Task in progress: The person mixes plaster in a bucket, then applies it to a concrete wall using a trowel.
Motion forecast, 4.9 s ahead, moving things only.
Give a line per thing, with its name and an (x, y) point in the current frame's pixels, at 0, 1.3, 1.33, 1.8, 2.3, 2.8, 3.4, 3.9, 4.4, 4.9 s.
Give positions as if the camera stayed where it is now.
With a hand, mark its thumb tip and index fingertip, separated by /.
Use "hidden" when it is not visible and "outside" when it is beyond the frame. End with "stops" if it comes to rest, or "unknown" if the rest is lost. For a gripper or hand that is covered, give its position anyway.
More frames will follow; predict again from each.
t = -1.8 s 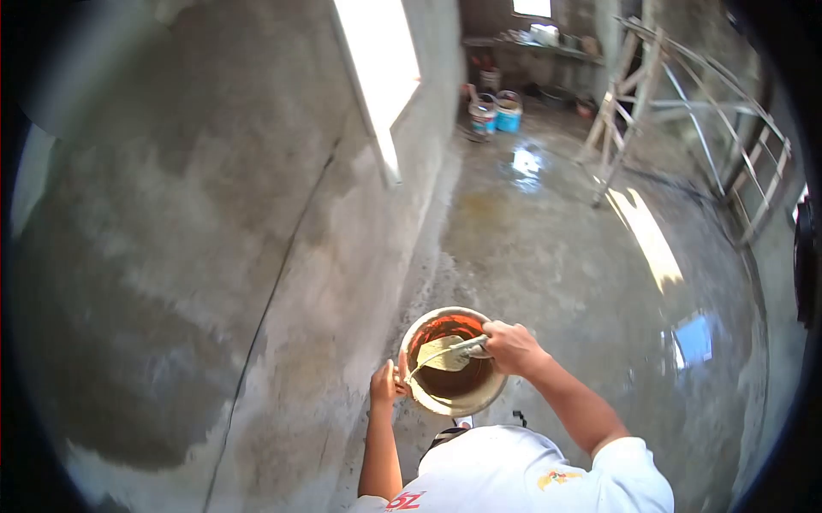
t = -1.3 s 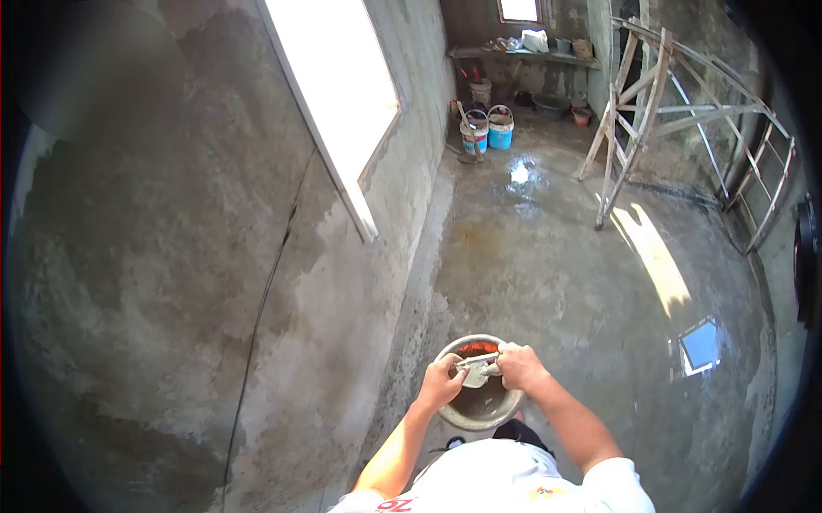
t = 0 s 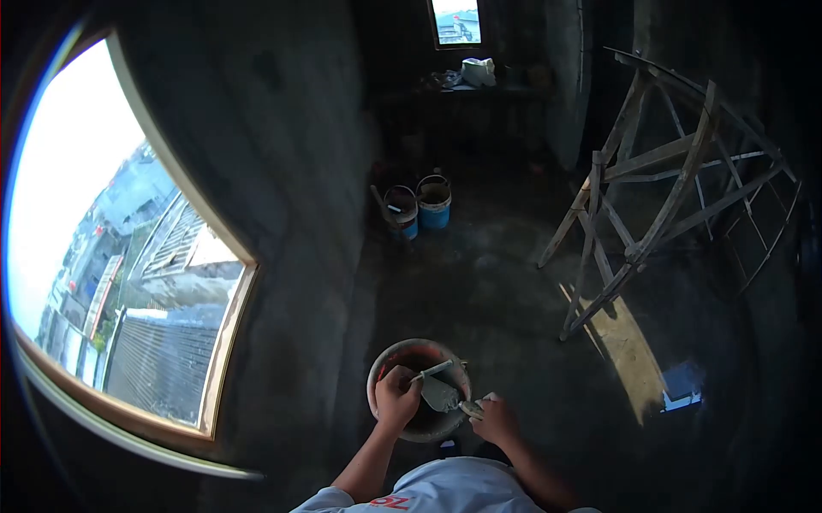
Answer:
cement-caked orange bucket: (419, 390) (486, 126) (487, 123) (487, 91) (489, 83) (509, 70) (512, 49) (511, 56) (512, 61) (511, 67)
wooden-handled trowel: (452, 401) (489, 213) (490, 210) (483, 160) (493, 138) (515, 114) (518, 78) (524, 75) (519, 81) (518, 84)
left hand: (419, 378)/(415, 376) (476, 146)/(474, 142) (479, 142)/(476, 138) (471, 108)/(470, 106) (483, 93)/(483, 92) (502, 76)/(502, 74) (503, 51)/(502, 50) (507, 56)/(505, 56) (495, 68)/(492, 69) (497, 76)/(497, 79)
right hand: (471, 421)/(476, 407) (504, 192)/(507, 194) (505, 189)/(508, 191) (499, 140)/(503, 140) (502, 120)/(507, 119) (519, 98)/(519, 96) (523, 65)/(522, 63) (523, 62)/(525, 61) (522, 65)/(523, 64) (519, 66)/(519, 65)

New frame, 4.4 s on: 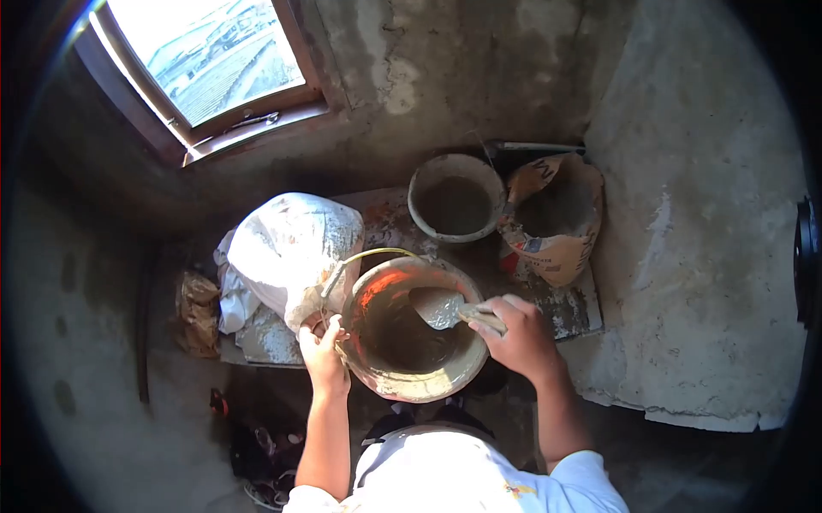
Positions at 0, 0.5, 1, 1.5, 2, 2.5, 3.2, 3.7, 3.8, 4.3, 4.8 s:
cement-caked orange bucket: (412, 328) (414, 329) (422, 316) (419, 319) (414, 378) stops
pale green bucket with wire handle: (456, 199) (456, 199) (455, 197) (442, 187) (331, 292) (318, 367) (333, 364) (306, 325) (312, 308) (339, 285) (305, 335)
left hand: (336, 323)/(328, 314) (351, 353)/(356, 341) (359, 343)/(371, 335) (365, 343)/(374, 340) (280, 379)/(295, 373) (224, 408)/(231, 418) (237, 398)/(246, 397) (206, 391)/(217, 378) (222, 385)/(238, 376) (224, 323)/(243, 317) (183, 351)/(220, 359)
right hand: (476, 326)/(485, 312) (465, 282)/(466, 263) (458, 147)/(464, 158) (434, 101)/(454, 126) (242, 92)/(312, 136) (187, 398)/(219, 412) (243, 386)/(271, 396) (177, 269)/(218, 303) (179, 243)/(223, 289) (199, 201)/(243, 249) (204, 262)/(246, 309)

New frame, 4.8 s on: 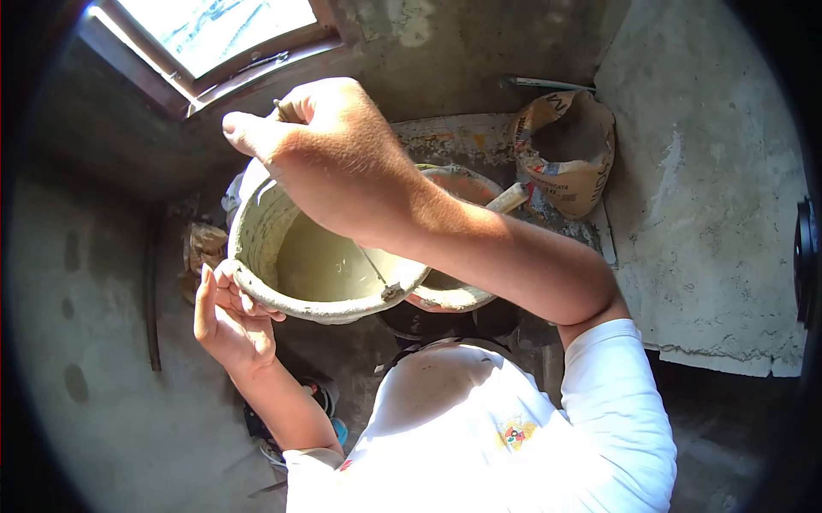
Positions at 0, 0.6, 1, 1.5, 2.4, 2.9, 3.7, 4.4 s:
cement-caked orange bucket: (452, 276) (452, 276) (452, 276) (452, 276) (452, 276) (451, 229) (477, 230) (464, 238)
wooden-handled trowel: (505, 201) (505, 201) (505, 201) (505, 201) (505, 201) (505, 201) (505, 201) (478, 238)
pale green bucket with wire handle: (330, 246) (338, 245) (342, 205) (425, 86) (465, 120) stops
left hand: (196, 271)/(238, 274) (207, 273)/(245, 280) (231, 303)/(258, 294) (313, 339)/(311, 329) (311, 355)/(371, 303) (426, 294)/(436, 289) (446, 301)/(441, 287) (386, 280)/(393, 270)
right hand: (241, 129)/(283, 178) (242, 130)/(290, 178) outside/(259, 15) outside (505, 140)/(503, 112) (514, 293)/(510, 266) (533, 251)/(538, 210) (495, 245)/(493, 237)

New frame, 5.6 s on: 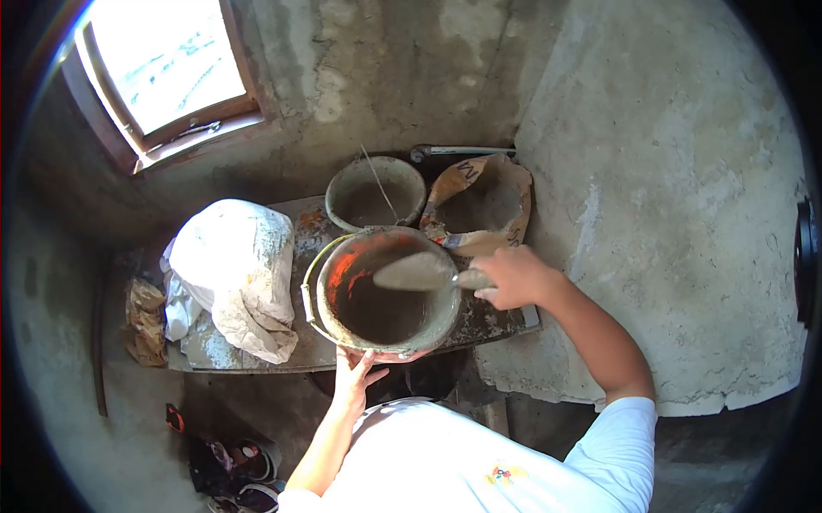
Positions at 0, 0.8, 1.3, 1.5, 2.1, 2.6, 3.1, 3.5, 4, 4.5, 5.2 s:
wooden-handled trowel: (430, 273) (523, 181) (502, 190) (501, 203) (497, 214) (492, 222) (488, 221) (493, 211) (519, 200) (507, 187) (413, 290)
right hand: (486, 295)/(488, 276) (557, 213)/(569, 198) (520, 211)/(524, 200) (517, 220)/(521, 208) (497, 216)/(513, 220) (488, 220)/(499, 227) (486, 215)/(490, 224) (510, 210)/(514, 222) (539, 205)/(542, 218) (541, 196)/(542, 214) (446, 293)/(449, 301)

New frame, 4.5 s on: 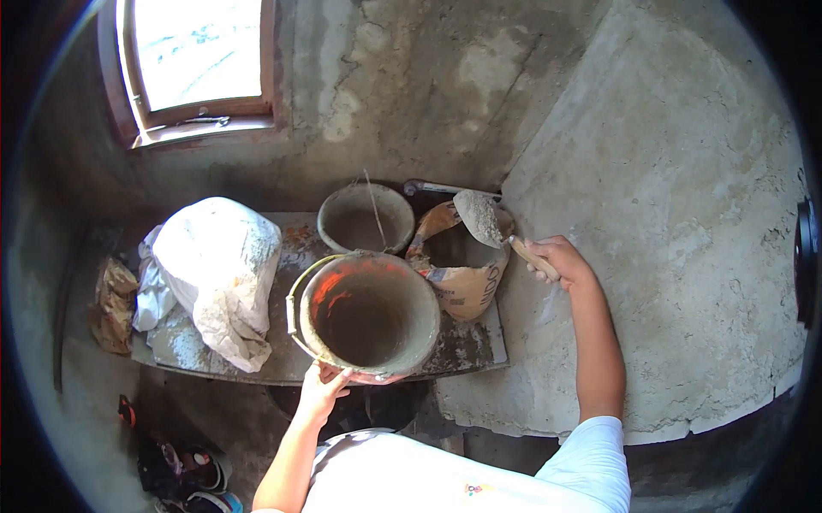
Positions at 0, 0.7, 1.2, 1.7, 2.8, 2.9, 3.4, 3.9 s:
wooden-handled trowel: (495, 230) (393, 316) (383, 318) (374, 320) (384, 302) (383, 298) (374, 322) (374, 337)
left hand: (350, 369)/(338, 358) (351, 369)/(341, 361) (351, 370)/(342, 360) (351, 370)/(341, 361) (330, 348)/(324, 334) (329, 347)/(324, 334) (316, 332)/(316, 321) (311, 338)/(311, 321)
right hand: (526, 241)/(525, 257) (430, 321)/(431, 329) (404, 323)/(416, 317) (400, 342)/(408, 335) (412, 325)/(413, 324) (406, 324)/(407, 323) (400, 336)/(406, 326) (403, 347)/(403, 337)

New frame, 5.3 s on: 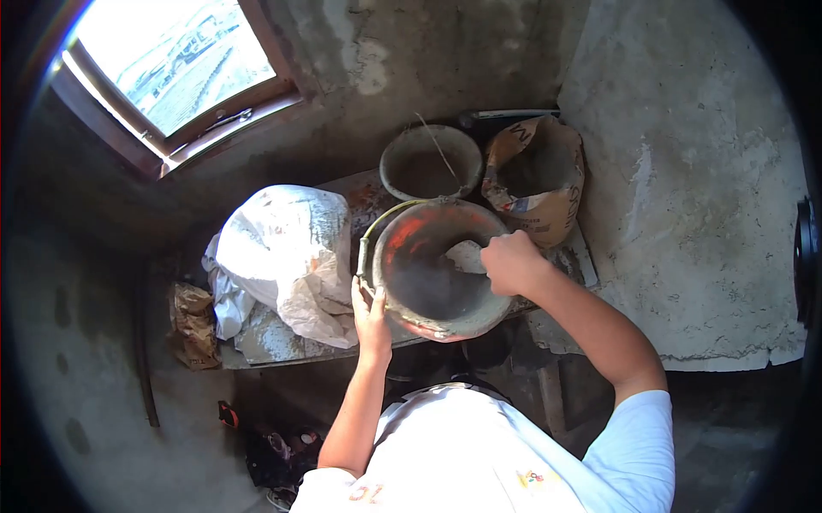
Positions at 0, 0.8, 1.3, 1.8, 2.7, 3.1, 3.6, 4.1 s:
wooden-handled trowel: (469, 258) (461, 250) (453, 294) (462, 284) (445, 269) (440, 250) (446, 291) (460, 253)
left hand: (378, 289)/(358, 274) (385, 290)/(377, 275) stops
right hand: (500, 277)/(502, 268) (489, 271)/(491, 267) (469, 295)/(468, 281) (488, 292)/(497, 280) (480, 294)/(475, 282) (468, 266)/(465, 255) (456, 275)/(453, 266) (486, 272)/(486, 260)

